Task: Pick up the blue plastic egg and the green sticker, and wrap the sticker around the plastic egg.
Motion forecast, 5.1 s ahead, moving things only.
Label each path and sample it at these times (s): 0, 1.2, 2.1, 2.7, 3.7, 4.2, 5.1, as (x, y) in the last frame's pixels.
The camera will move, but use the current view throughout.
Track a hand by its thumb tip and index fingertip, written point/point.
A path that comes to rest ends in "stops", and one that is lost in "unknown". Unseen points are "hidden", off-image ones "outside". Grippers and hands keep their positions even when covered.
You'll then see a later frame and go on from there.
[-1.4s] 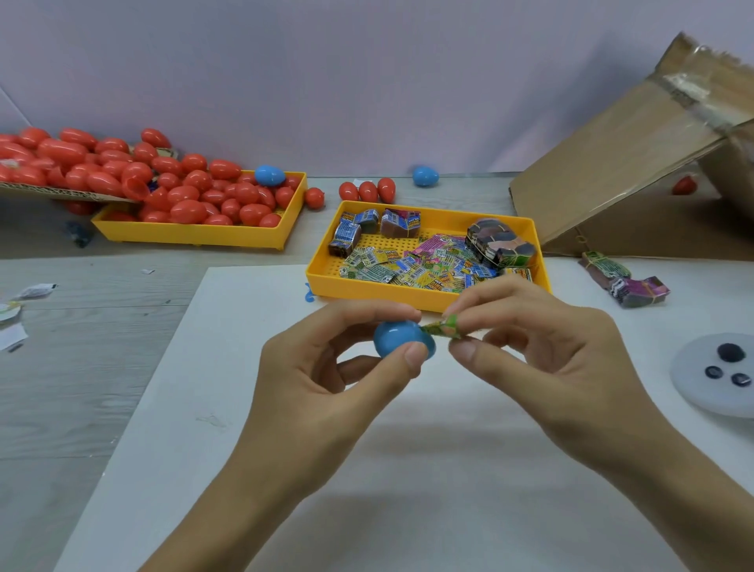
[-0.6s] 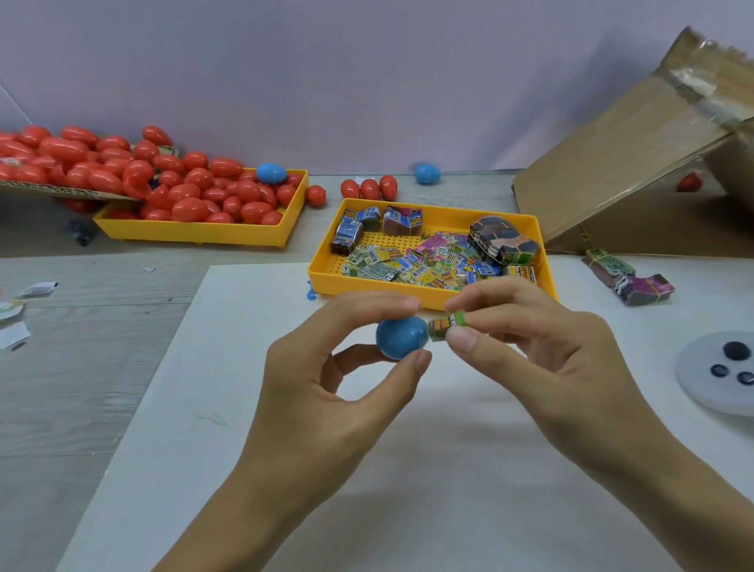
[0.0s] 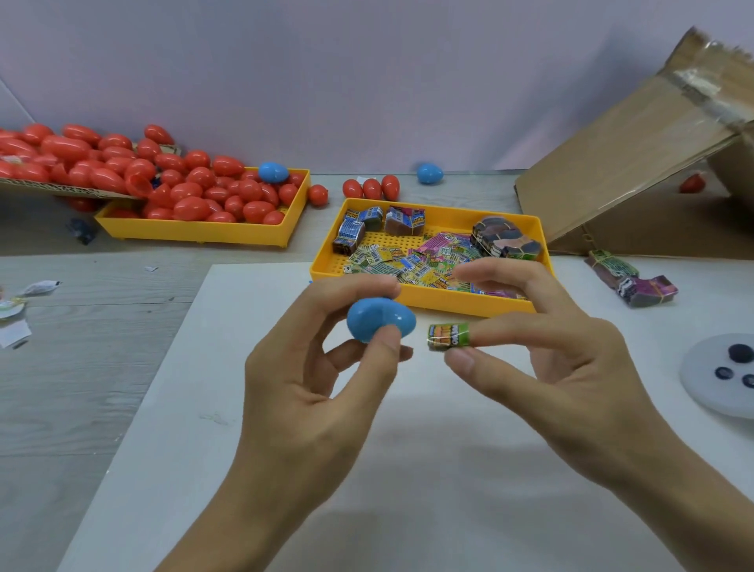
blue plastic egg: (381, 320) (386, 337) (408, 344) (406, 338) (406, 338) (409, 340) (411, 345)
left hand: (401, 328)/(398, 287) (422, 354)/(430, 343) (438, 364)/(436, 305) (422, 348)/(432, 295) (411, 345)/(427, 300) (414, 344)/(426, 299) (418, 351)/(436, 307)
right hand: (455, 358)/(442, 342) (454, 345)/(432, 341) (466, 336)/(450, 342) (462, 338)/(445, 347) (464, 341)/(446, 352) stops

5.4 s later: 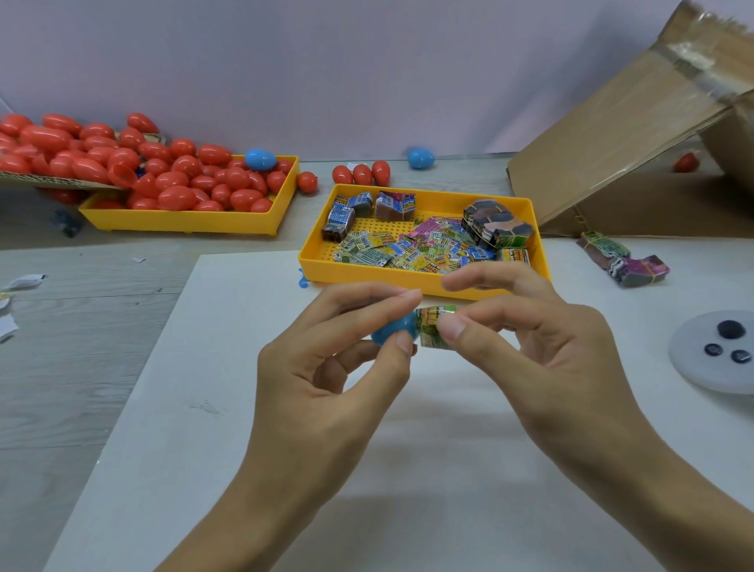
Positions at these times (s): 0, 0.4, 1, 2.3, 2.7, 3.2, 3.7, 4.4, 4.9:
green sticker sleeve: (435, 326) (434, 326) (434, 324) (436, 326) (434, 329) (435, 328) (436, 326) (435, 331) (421, 315)
left hand: (403, 334)/(421, 291) (404, 329)/(417, 287) (403, 332)/(421, 292) (422, 330)/(419, 286) (411, 334)/(422, 288) (417, 339)/(429, 297) (416, 345)/(426, 288) (413, 339)/(427, 301) (398, 318)/(399, 279)
right hand: (453, 321)/(431, 317) (448, 323)/(434, 327) (440, 332)/(432, 340) (447, 323)/(433, 328) (446, 322)/(431, 323) (432, 330)/(425, 330) (436, 333)/(426, 342) (423, 333)/(418, 346) (455, 313)/(450, 308)

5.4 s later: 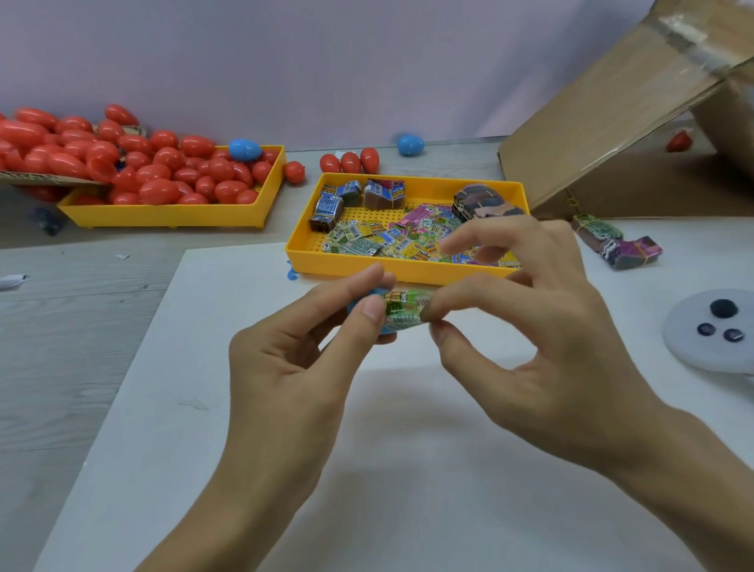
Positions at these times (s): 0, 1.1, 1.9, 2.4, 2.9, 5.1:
blue plastic egg: (379, 311) (404, 312) (419, 314) (424, 316) (412, 313) hidden
green sticker sleeve: (405, 309) (435, 322) (444, 325) (450, 326) (439, 321) hidden
left hand: (376, 307)/(385, 261) (405, 317)/(411, 269) (411, 330)/(414, 263) (421, 342)/(406, 262) (423, 335)/(397, 260) unknown
right hand: (435, 325)/(430, 317) (448, 287)/(418, 330) (435, 293)/(399, 299) (446, 299)/(399, 304) (426, 300)/(395, 296) unknown

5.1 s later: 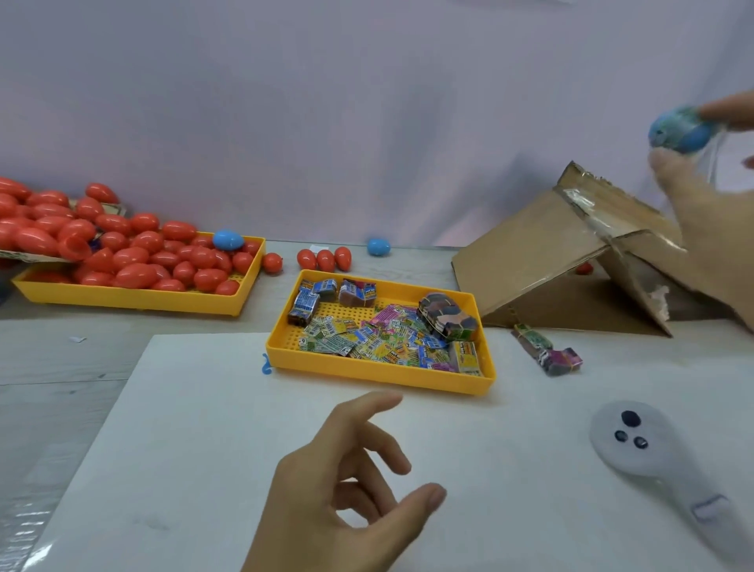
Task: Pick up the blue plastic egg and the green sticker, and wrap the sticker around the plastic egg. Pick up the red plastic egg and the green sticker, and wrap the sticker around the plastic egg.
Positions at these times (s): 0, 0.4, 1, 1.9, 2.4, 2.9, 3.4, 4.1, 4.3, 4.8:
red plastic egg: hidden hidden hidden (417, 400) (416, 412) (416, 433) (410, 435) (408, 434) (403, 436) (404, 430)

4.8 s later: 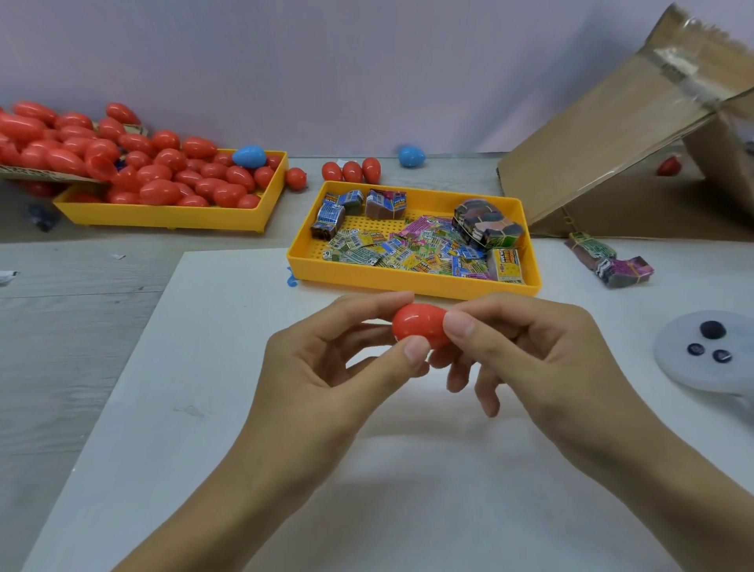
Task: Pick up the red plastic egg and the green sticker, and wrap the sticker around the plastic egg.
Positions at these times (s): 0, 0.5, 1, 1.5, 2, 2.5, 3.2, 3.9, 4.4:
red plastic egg: (423, 326) (408, 320) (417, 327) (382, 306) (365, 306) (364, 325) (386, 349) (372, 340) (385, 342)
green sticker sleeve: hidden hidden hidden hidden (455, 232) (438, 378) (461, 307) (412, 319) (430, 358)
pink and yellow stickers: hidden hidden hidden hidden (458, 236) (431, 364) (466, 294) (456, 341) (453, 352)
left hand: (421, 350)/(419, 293) (415, 341)/(406, 307) (429, 341)/(414, 301) (393, 318)/(382, 292) (369, 309)/(366, 281) (352, 319)/(395, 313) (442, 358)/(427, 359) (409, 341)/(404, 353) (425, 363)/(413, 372)
right hand: (457, 320)/(429, 320) (436, 321)/(446, 313) (430, 248)/(427, 232) (417, 226)/(420, 212) (453, 230)/(463, 209) (435, 357)/(435, 347) (480, 316)/(475, 290) (460, 347)/(458, 347) (444, 333)/(455, 350)

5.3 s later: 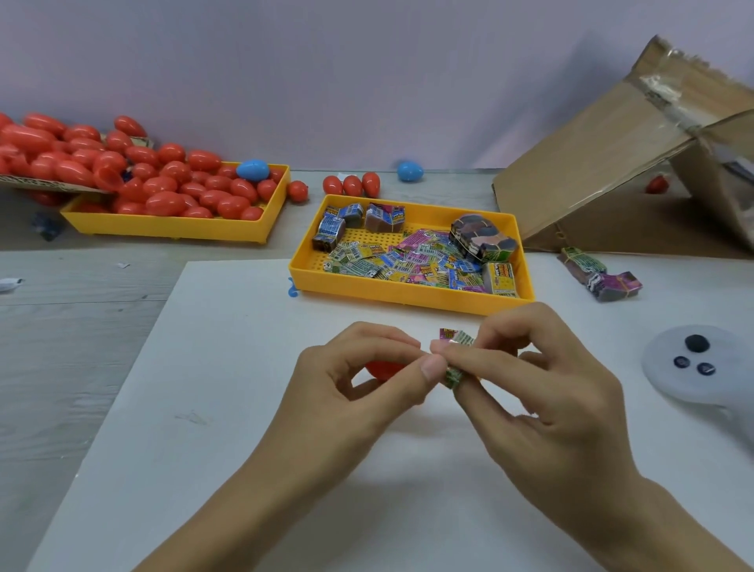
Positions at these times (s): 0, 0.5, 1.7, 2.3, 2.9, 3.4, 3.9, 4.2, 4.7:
red plastic egg: (386, 366) (408, 393) (385, 353) (395, 344) (422, 363) stops
green sticker sleeve: (454, 359) (454, 364) (426, 385) (464, 347) (466, 343) (463, 348) (461, 353) (466, 358) (467, 364)
left hand: (447, 374)/(442, 367) (427, 352)/(445, 391) (441, 389)/(427, 385) (417, 367)/(409, 312) (437, 389)/(444, 329) (438, 388)/(438, 338) (431, 379)/(442, 337) stops
right hand: (457, 361)/(441, 335) (475, 345)/(460, 333) (447, 401)/(436, 391) (460, 369)/(457, 354) (468, 359)/(466, 351) (464, 366)/(461, 358) (459, 375)/(455, 372) (464, 373)/(453, 369) (462, 378)/(454, 378)

